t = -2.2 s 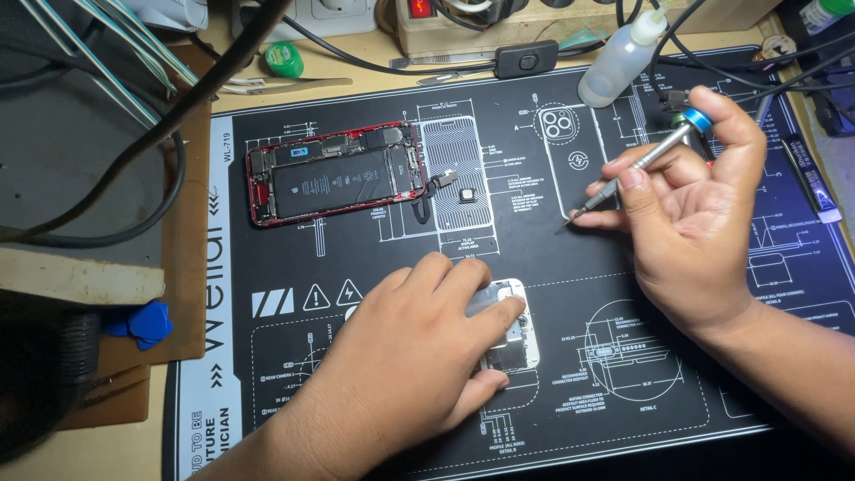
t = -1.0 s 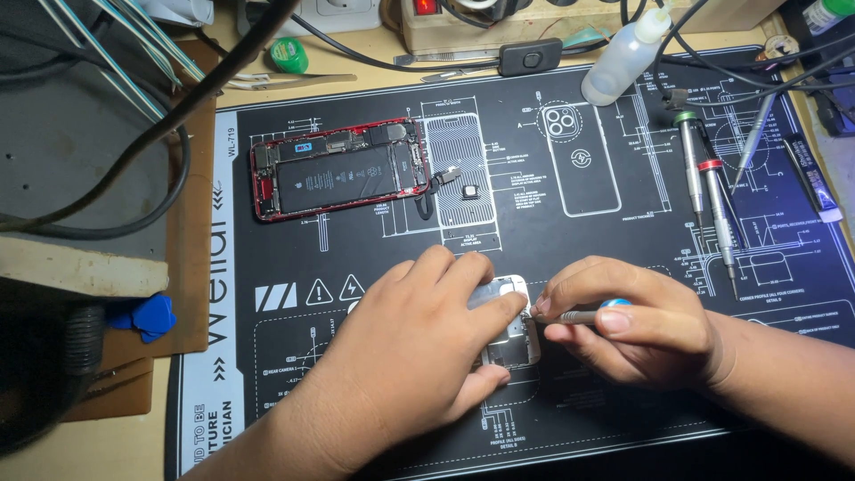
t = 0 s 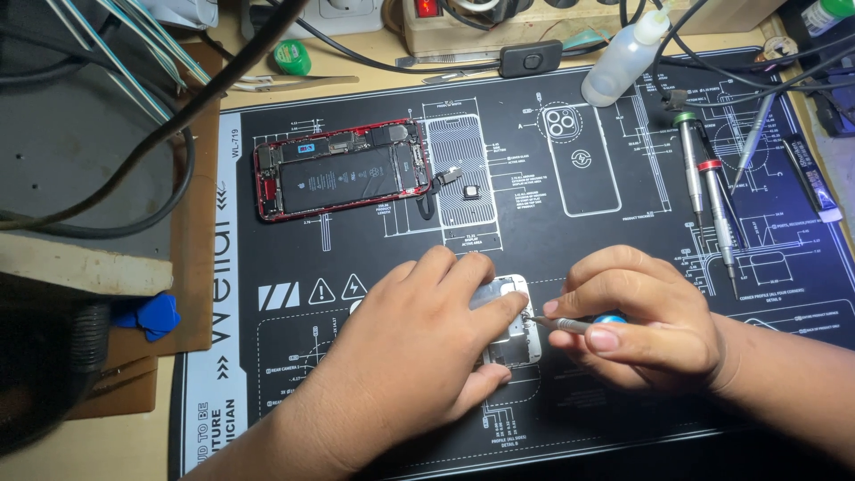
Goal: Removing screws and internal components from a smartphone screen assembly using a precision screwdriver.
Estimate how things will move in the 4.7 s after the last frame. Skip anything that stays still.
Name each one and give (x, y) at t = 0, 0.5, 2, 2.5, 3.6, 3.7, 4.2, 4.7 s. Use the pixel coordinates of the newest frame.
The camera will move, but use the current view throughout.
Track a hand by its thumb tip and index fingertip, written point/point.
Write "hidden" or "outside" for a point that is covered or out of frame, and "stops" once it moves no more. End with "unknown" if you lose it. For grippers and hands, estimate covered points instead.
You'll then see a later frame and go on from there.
blue-capped precision screwdriver: (574, 325) (578, 325) (574, 321) (571, 325) (575, 330) (574, 330) (571, 189) (565, 181)
left hand: (503, 380)/(513, 303) (503, 377)/(517, 302) (501, 378)/(517, 298) (502, 378)/(518, 300) (502, 379)/(514, 302) (501, 379)/(518, 299) (469, 383)/(507, 302) (442, 377)/(438, 310)
right hand: (564, 336)/(588, 337) (592, 345)/(595, 334) (581, 341)/(587, 330) (565, 337)/(587, 339) (572, 344)/(585, 348) (568, 337)/(583, 347) (563, 209)/(610, 147) (560, 196)/(607, 127)

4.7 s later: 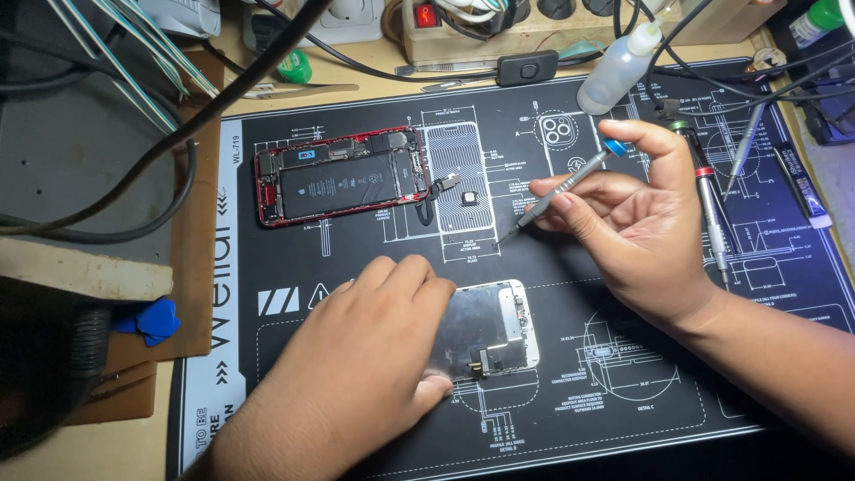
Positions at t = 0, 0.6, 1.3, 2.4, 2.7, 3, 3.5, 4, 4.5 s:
blue-capped precision screwdriver: (562, 190) (559, 190) (566, 195) (560, 196) (560, 195) (579, 203) (584, 267) (575, 268) (564, 308)
left hand: (441, 383)/(438, 316) (441, 386)/(435, 321) (463, 397)/(433, 326) (464, 307)/(453, 302) (468, 308)/(455, 303) (513, 351)/(526, 340) (518, 396)/(518, 307) (519, 392)/(520, 308) (518, 388)/(517, 304)
right hand: (557, 204)/(602, 138) (556, 204)/(595, 138) (562, 206)/(600, 131) (555, 208)/(587, 134) (556, 208)/(589, 133) (572, 218)/(621, 142) (581, 281)/(636, 234) (571, 286)/(617, 240) (555, 321)/(581, 325)

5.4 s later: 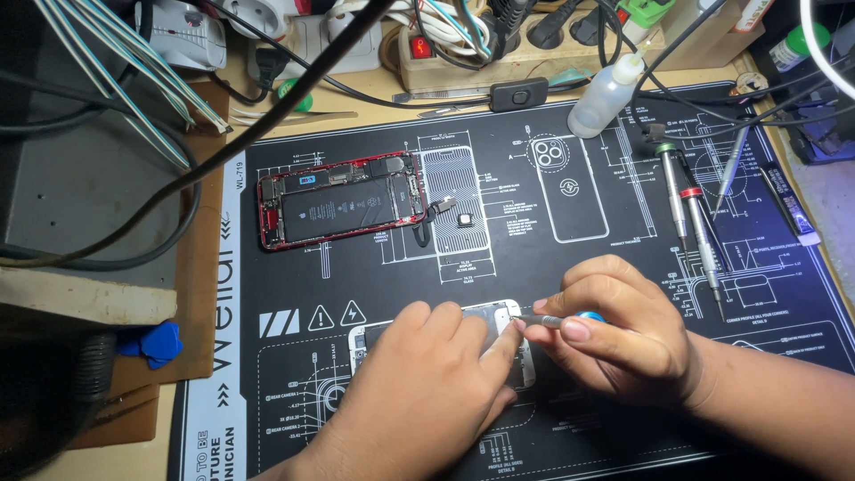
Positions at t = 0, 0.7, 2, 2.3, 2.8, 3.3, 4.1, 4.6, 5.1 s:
blue-capped precision screwdriver: (550, 321) (547, 312) (619, 279) (681, 213) (669, 179) (638, 229) stops
red-capped precision screwdriver: (704, 247) (704, 247) (704, 247) (704, 247) (704, 247) (704, 247) (704, 247) (699, 235) (692, 181)
left hand: (514, 392)/(512, 328) (508, 390)/(495, 349) (510, 396)/(513, 320) (510, 396)/(514, 313) (497, 407)/(497, 303) (461, 395)/(437, 344) stops
right hand: (537, 328)/(565, 324) (552, 321)/(558, 318) (595, 287)/(716, 245) (659, 220)/(648, 185) (653, 207)/(657, 146) (643, 245)/(637, 223) (718, 182)/(731, 205) (691, 234)/(710, 240) (661, 188)/(696, 127)

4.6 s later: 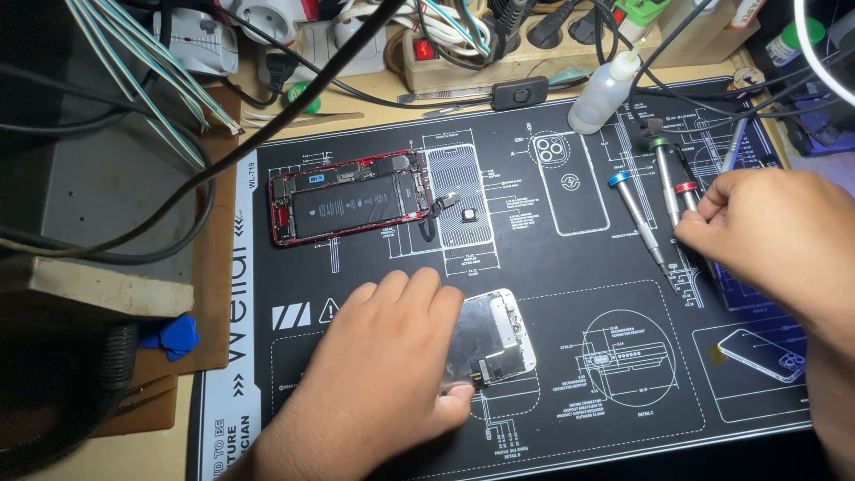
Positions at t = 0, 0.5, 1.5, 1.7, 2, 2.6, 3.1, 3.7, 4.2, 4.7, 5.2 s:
red-capped precision screwdriver: (696, 227) (678, 169) (628, 175) (626, 176) (630, 175) (625, 177) (627, 176) (624, 190) (562, 314) (565, 329) (556, 348)
left hand: (461, 385)/(438, 337) (461, 384)/(438, 336) (456, 382)/(437, 335) (456, 382)/(438, 336) (457, 382)/(438, 335) (458, 382)/(439, 335) (458, 381)/(439, 336) (459, 386)/(489, 294) (461, 385)/(488, 302) (444, 387)/(458, 316) (442, 386)/(453, 321)
right hand: (691, 228)/(710, 234) (657, 181)/(690, 122) (629, 182)/(685, 113) (627, 182)/(682, 114) (633, 180)/(691, 116) (636, 182)/(689, 117) (636, 182)/(690, 114) (641, 197)/(719, 135) (566, 321)/(615, 299) (571, 333)/(623, 310) (566, 349)/(603, 338)

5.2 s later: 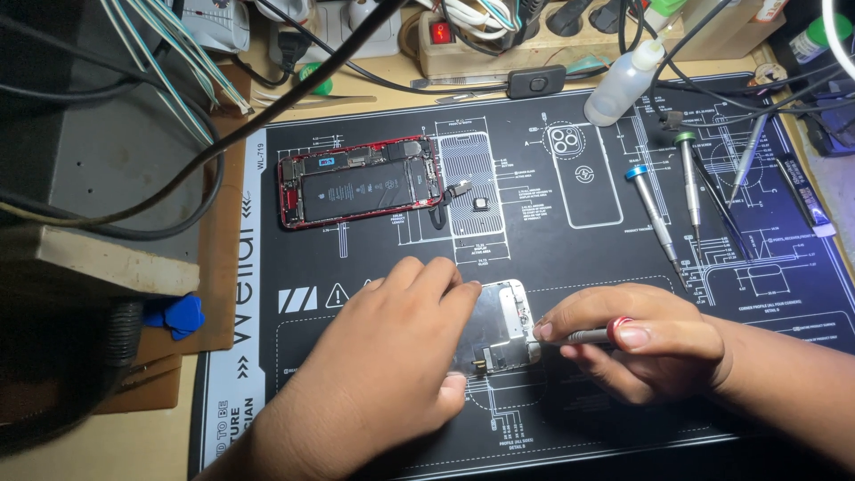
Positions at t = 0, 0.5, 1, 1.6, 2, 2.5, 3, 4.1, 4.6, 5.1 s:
red-capped precision screwdriver: (588, 335) (579, 337) (565, 342) (567, 350) (566, 343) (563, 340) (564, 356) (567, 337) stops
right hand: (579, 342)/(622, 331) (577, 348)/(617, 338) (578, 355)/(591, 344) (551, 353)/(592, 365) (562, 349)/(593, 343) (567, 351)/(583, 344) (565, 373)/(561, 358) (572, 347)/(595, 330) (575, 349)/(603, 337) (556, 343)/(600, 337)

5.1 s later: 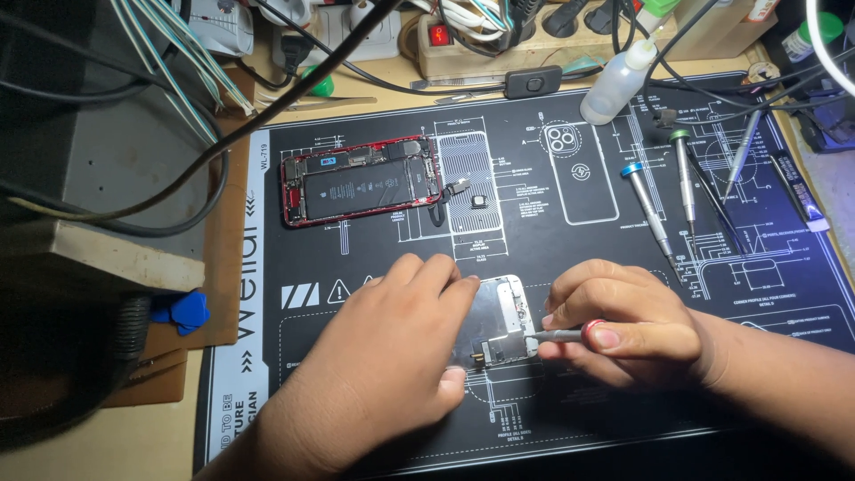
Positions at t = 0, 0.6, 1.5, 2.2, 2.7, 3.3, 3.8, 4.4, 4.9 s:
red-capped precision screwdriver: (562, 335) (561, 330) (560, 337) (558, 336) (612, 337) (639, 271) (652, 279) (672, 193) (738, 188)
white-framed phone screen assembly: (457, 327) (457, 327) (457, 327) (452, 329) (444, 331) (444, 339) (497, 334) (485, 350) (493, 355)
left hand: (453, 371)/(466, 302) (454, 373)/(470, 289) (457, 371)/(463, 290) (458, 374)/(447, 286) (446, 367)/(399, 301) (441, 371)/(401, 307) (473, 361)/(478, 298) (497, 279)/(494, 241) (495, 292)/(480, 263)
right hand: (555, 340)/(597, 332) (566, 335)/(587, 324) (566, 349)/(591, 337) (563, 349)/(591, 337) (586, 333)/(656, 352) (630, 289)/(619, 294) (563, 325)/(624, 305) (666, 207)/(659, 225) (730, 190)/(735, 175)

